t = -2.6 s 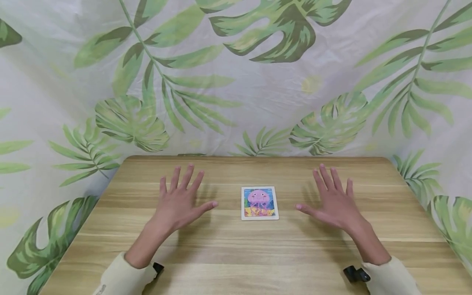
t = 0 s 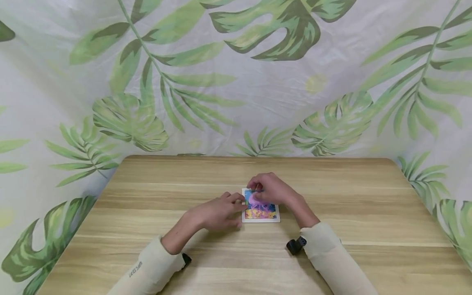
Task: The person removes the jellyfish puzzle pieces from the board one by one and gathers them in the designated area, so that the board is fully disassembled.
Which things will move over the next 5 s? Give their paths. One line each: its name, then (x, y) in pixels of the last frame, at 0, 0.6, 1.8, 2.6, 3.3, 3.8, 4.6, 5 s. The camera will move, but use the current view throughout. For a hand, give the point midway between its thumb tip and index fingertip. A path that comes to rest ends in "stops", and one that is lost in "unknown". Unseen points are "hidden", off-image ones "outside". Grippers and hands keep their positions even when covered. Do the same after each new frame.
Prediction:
light blue and pink corner puzzle piece: (249, 195) (249, 195) (249, 196) (249, 196) (248, 195) (249, 194) (270, 195) (282, 194)
right hand: (243, 192) (244, 193) (242, 193) (243, 194) (242, 189) (242, 188) (262, 189) (273, 188)

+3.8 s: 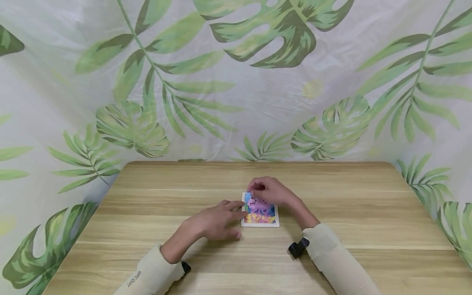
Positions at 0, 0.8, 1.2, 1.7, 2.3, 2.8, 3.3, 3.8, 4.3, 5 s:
light blue and pink corner puzzle piece: (249, 198) (270, 199) (283, 198) stops
right hand: (242, 192) (263, 193) (273, 192) (278, 192) (277, 192) (278, 193) (273, 192) (258, 193) (251, 198) (251, 199)

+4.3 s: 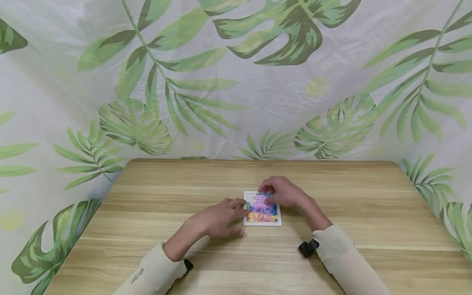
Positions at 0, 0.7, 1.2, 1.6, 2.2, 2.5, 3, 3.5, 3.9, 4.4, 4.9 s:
pink jellyfish face puzzle piece: (261, 198) (261, 198) (261, 198) (261, 198) (261, 198) (261, 198) (261, 197) (260, 198) (263, 197) (274, 195) (292, 194)
right hand: (254, 196) (254, 197) (253, 198) (253, 196) (252, 197) (253, 197) (253, 197) (253, 193) (253, 191) (266, 189) (282, 188)

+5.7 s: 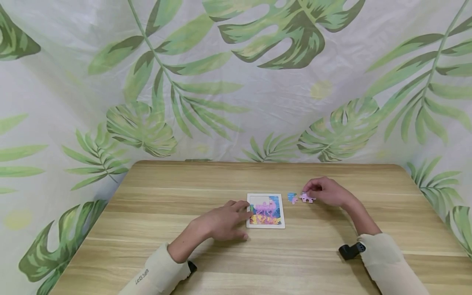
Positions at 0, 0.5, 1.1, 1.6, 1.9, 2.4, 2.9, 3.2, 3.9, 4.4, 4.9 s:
right hand: (296, 193) (295, 194) (296, 195) (297, 195) (294, 194) (279, 195) (269, 198) (266, 201) (266, 201) (266, 202) (266, 197)

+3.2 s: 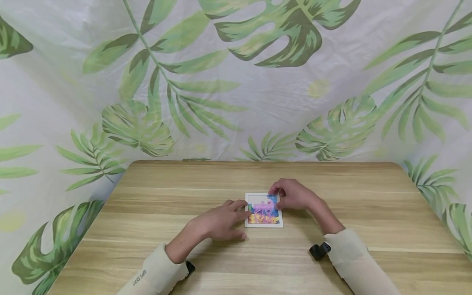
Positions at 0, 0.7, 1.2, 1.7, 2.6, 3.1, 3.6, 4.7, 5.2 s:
blue and pink corner puzzle piece: (273, 199) (273, 200) (273, 199) (273, 198) (274, 198) (285, 199) (301, 198) (318, 199) (318, 198)
right hand: (264, 200) (264, 200) (264, 201) (264, 197) (265, 193) (276, 193) (291, 192) (307, 194) (306, 194)

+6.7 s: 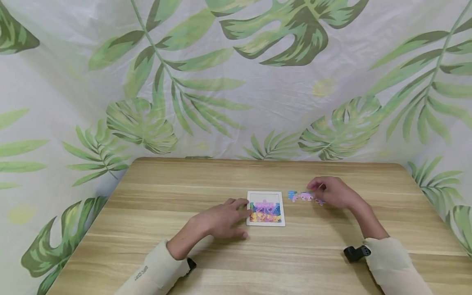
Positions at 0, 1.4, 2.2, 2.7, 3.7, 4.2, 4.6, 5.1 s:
green and purple edge puzzle piece: (254, 206) (255, 206) (255, 206) (255, 207) (269, 203) (288, 199) (295, 204) (296, 207)
right hand: (302, 191) (252, 202) (250, 205) (249, 203) (263, 199) (280, 196) (287, 200) (285, 203)

